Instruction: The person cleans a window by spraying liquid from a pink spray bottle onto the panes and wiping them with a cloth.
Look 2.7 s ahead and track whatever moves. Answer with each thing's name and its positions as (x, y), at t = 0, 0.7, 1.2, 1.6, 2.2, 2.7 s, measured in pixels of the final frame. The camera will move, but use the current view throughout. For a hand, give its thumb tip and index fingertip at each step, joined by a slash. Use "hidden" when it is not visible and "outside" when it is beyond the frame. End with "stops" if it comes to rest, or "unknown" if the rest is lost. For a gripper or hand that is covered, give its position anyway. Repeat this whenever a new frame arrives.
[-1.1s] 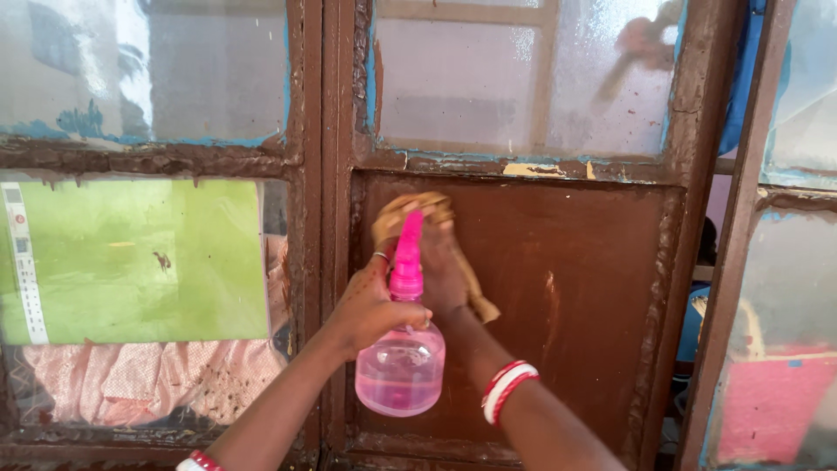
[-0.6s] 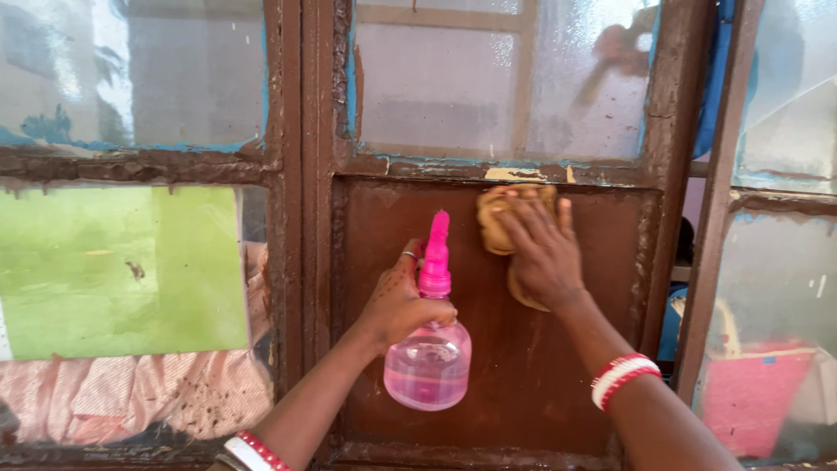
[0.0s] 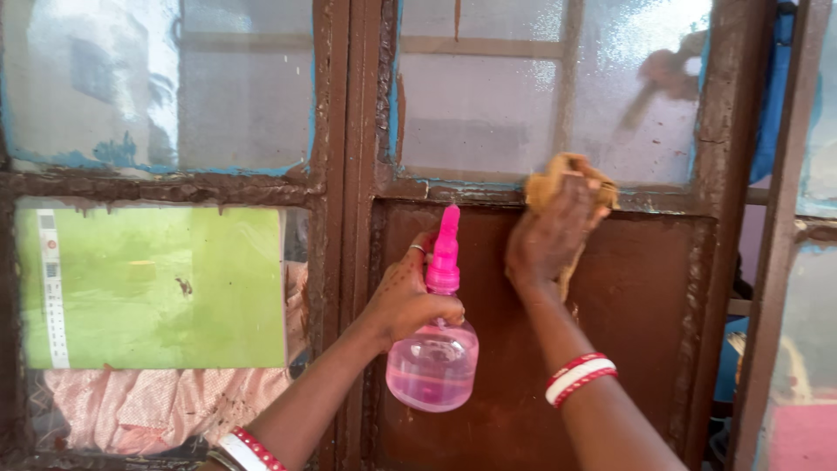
pink spray bottle: (435, 327) (490, 233) (475, 234) (465, 248) stops
tan cleaning cloth: (568, 199) (628, 217) (558, 204) (639, 147) (587, 106) (621, 115)
left hand: (453, 313)/(439, 235) (512, 220)/(490, 144) (495, 221)/(469, 162) (481, 229)/(461, 182) stops
right hand: (544, 204)/(573, 173) (618, 221)/(625, 181) (549, 214)/(544, 175) (602, 145)/(634, 106) (568, 108)/(580, 56) (583, 111)/(621, 67)

